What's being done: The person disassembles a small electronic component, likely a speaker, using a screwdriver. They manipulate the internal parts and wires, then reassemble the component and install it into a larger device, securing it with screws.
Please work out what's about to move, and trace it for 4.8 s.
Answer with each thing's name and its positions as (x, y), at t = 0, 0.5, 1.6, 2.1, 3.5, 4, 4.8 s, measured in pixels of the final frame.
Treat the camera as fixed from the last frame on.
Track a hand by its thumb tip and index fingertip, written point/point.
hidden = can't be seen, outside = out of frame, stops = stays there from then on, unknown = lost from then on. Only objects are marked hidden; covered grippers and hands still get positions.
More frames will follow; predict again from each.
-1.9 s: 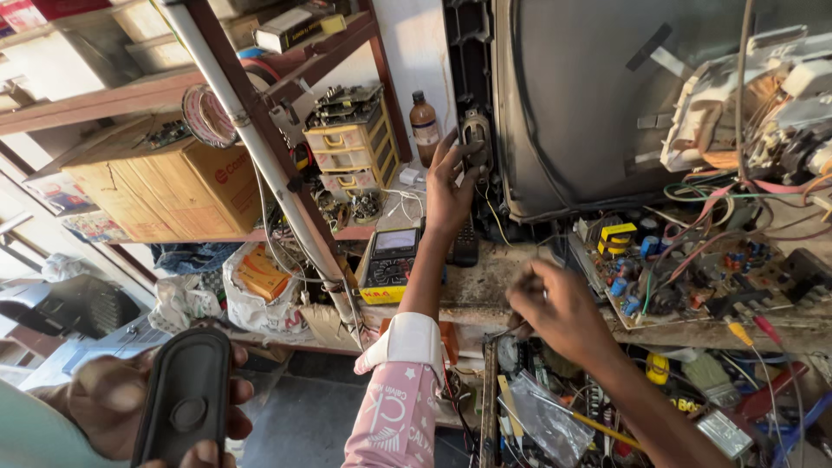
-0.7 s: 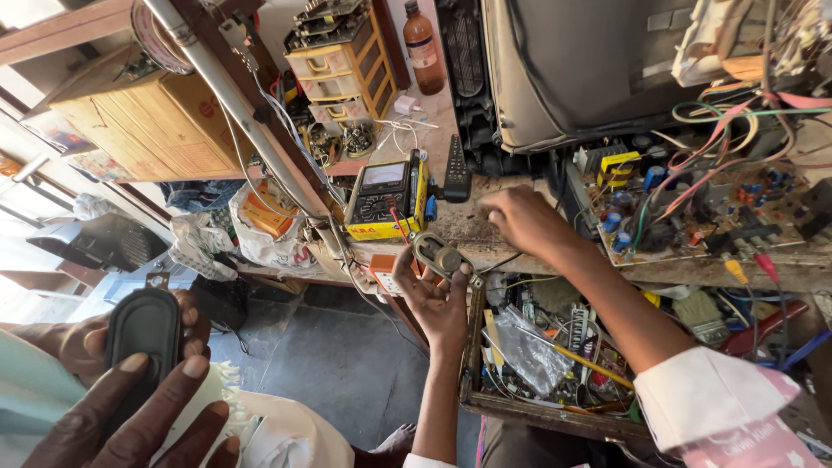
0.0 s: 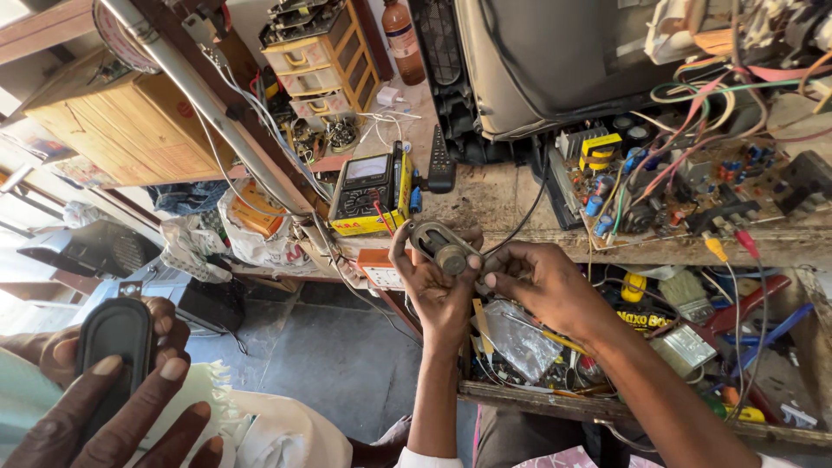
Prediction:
dark oval speaker: (445, 251) (445, 244) (471, 257) (455, 290) (550, 351) (544, 364) (545, 369)
thin metal screwdriver tool: hidden hidden hidden (599, 343) (631, 317) (588, 331) (580, 336)
thin yellow wire: (460, 123) (460, 123) (460, 123) (460, 123) (460, 123) (582, 270) (582, 273)
left hand: (478, 259)/(410, 221) (485, 253)/(411, 216) (494, 266)/(462, 237) (478, 301)/(464, 267) (546, 327)/(549, 314) (534, 319)/(544, 312) (539, 318)/(547, 325)
right hand: (485, 284)/(485, 282) (489, 278)/(494, 279) (533, 283)/(526, 269) (615, 359)/(619, 348) (596, 323)/(605, 314) (562, 336)/(567, 331) (553, 339)/(555, 336)

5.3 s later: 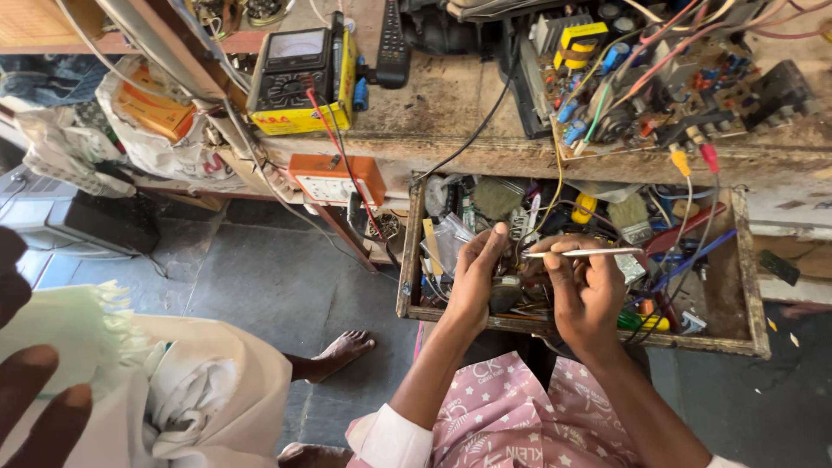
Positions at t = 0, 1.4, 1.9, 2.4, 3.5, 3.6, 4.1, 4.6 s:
thin metal screwdriver tool: (582, 252) (576, 289) (553, 306) (568, 291) (563, 293) (564, 294) (550, 299) (562, 286)
thin yellow wire: (558, 189) (546, 162) (526, 155) (523, 151) stops
left hand: (500, 230)/(513, 249) (525, 246)/(514, 257) (518, 240)/(499, 261) (510, 237)/(496, 255) (508, 237)/(491, 253) (508, 235)/(491, 253) (507, 235)/(485, 254) (501, 232)/(487, 247)
right hand: (549, 257)/(556, 250) (549, 279)/(555, 277) (538, 291)/(540, 284) (536, 278)/(545, 277) (535, 278)/(547, 277) (535, 279)/(547, 278) (533, 285)/(537, 281) (534, 275)/(540, 274)

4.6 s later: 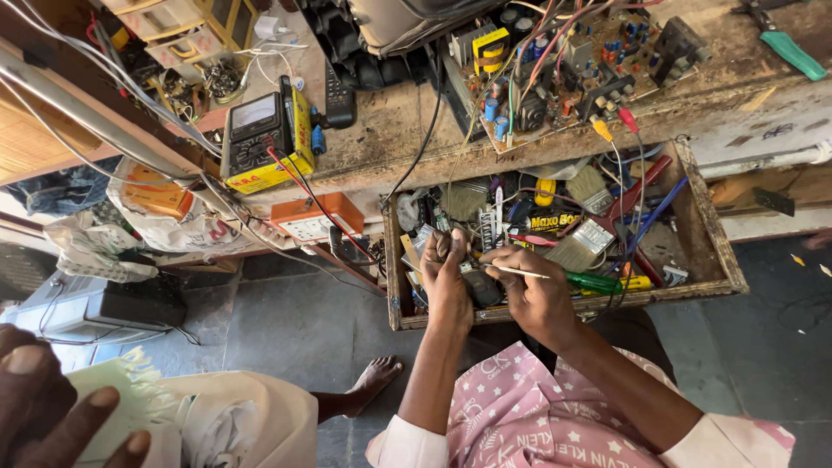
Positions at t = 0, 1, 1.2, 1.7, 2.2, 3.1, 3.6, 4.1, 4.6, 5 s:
dark oval speaker: (476, 278) (471, 277) (471, 278) (472, 278) (474, 277) (490, 268) outside outside hidden hidden
thin metal screwdriver tool: (520, 272) (523, 276) (525, 276) (522, 294) (527, 279) (535, 293) outside hidden hidden hidden
thin yellow wire: (460, 153) (461, 157) (461, 158) (459, 158) (454, 156) (454, 145) (453, 138) (377, 126) (368, 147) hidden
left hand: (460, 234)/(451, 250) (459, 234)/(450, 248) (459, 232)/(451, 247) (457, 236)/(448, 251) (455, 231)/(449, 243) (406, 201)/(401, 206) (407, 226)/(395, 232) (342, 216)/(344, 191) (330, 218)/(339, 227) (214, 352)/(205, 340)
right hand: (493, 267)/(498, 264) (494, 271)/(496, 262) (493, 272)/(496, 262) (489, 276)/(491, 266) (496, 272)/(500, 261) (510, 264)/(494, 252) outside outside unknown

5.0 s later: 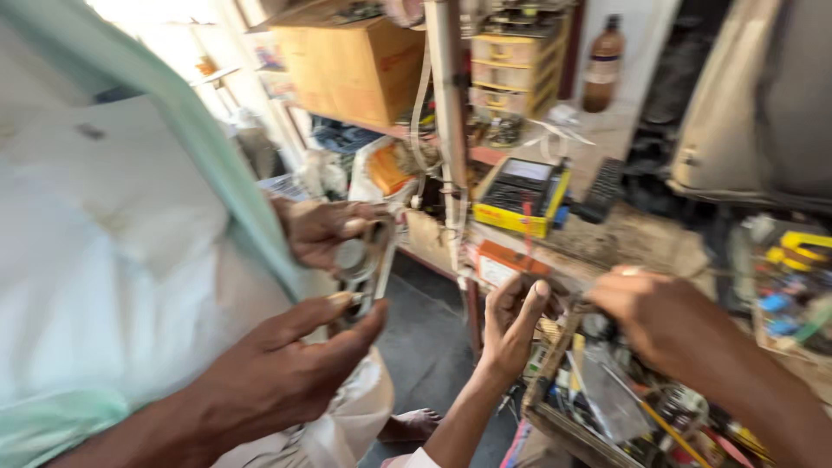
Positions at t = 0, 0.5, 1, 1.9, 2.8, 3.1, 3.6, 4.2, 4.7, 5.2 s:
oval speaker with silver frame: (367, 266) (367, 255) (367, 243) (620, 288) (593, 288) (591, 289) (603, 287) (619, 284) (620, 286) (613, 285)
thin yellow wire: hidden hidden hidden hidden (746, 317) (746, 317) (766, 316) (789, 315) (776, 317) (767, 309)
left hand: (433, 323)/(435, 311) (392, 264)/(387, 235) (377, 261)/(346, 232) (313, 307)/(346, 311) (323, 308)/(351, 313) (331, 314)/(360, 317) (528, 274)/(621, 236) (418, 244)/(475, 253) (581, 212)/(566, 170) (571, 230)/(627, 248)
right hand: (610, 312)/(585, 294) (627, 296)/(612, 269) (690, 324)/(678, 292) (688, 337)/(679, 330) (655, 341)/(658, 333) (654, 343)/(655, 334) (662, 344)/(664, 329) (647, 351)/(651, 336) (649, 353)/(648, 334) (645, 349)/(645, 329)

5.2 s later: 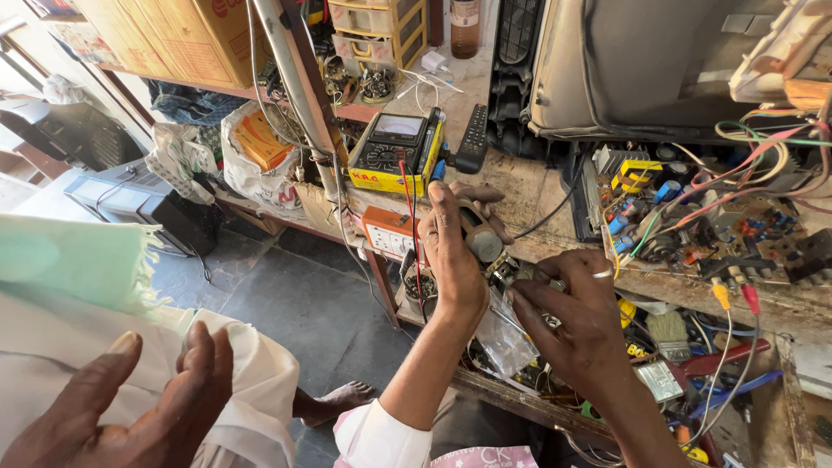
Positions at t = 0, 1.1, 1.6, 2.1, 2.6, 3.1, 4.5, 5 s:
oval speaker with silver frame: (484, 243) (483, 206) outside (492, 17) (529, 11) outside (544, 9) (545, 18)
thin yellow wire: (611, 244) hidden (595, 201) (494, 125) hidden hidden (537, 124) (537, 124)
left hand: (435, 193)/(493, 202) (429, 157)/(510, 165) (273, 170)/(326, 120) (384, 187)/(400, 169) (496, 80)/(476, 53) (522, 35)/outside (545, 38)/(525, 16) (554, 38)/(528, 38)
right hand: (518, 301)/(517, 282) (497, 261)/(504, 215) (588, 58)/(569, 21) (484, 44)/(496, 20) (529, 47)/(530, 30) (542, 47)/(541, 30) (529, 318)/(522, 304) (536, 313)/(526, 299)

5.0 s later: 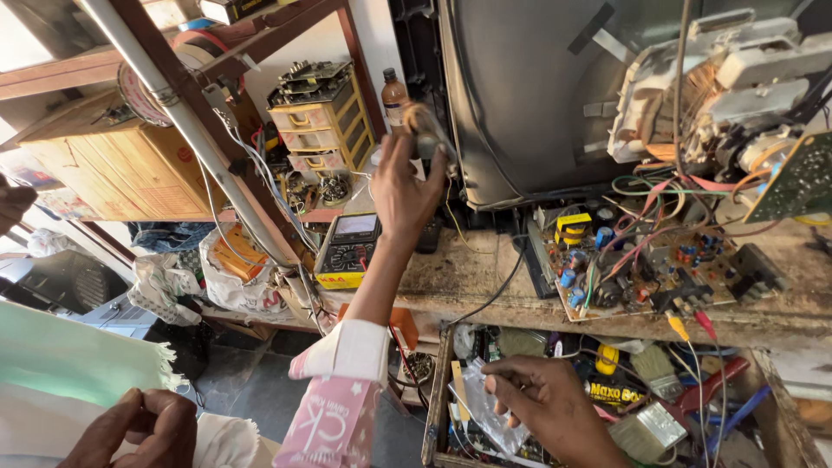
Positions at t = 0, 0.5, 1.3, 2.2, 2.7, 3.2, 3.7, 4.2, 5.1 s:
dark oval speaker: hidden hidden hidden outside outside (524, 337) (468, 416) outside outside
oval speaker with silver frame: (429, 137) (418, 246) (432, 267) (410, 331) (415, 375) (388, 402) (348, 439) (346, 453) hidden
thin yellow wire: (452, 212) (472, 232) (503, 265) hidden hidden hidden hidden hidden hidden
left hand: (440, 149)/(421, 152) (435, 247)/(388, 234) (450, 270)/(423, 235) (457, 333)/(412, 309) (444, 368)/(414, 358) (236, 412)/(245, 398) outside outside outside
right hand: (490, 383)/(482, 369) (477, 298)/(479, 284) (464, 308)/(463, 300) (692, 397)/(713, 375) outside (554, 370)/(531, 361) (395, 375)/(389, 361) outside/(357, 449) (347, 467)/(362, 437)

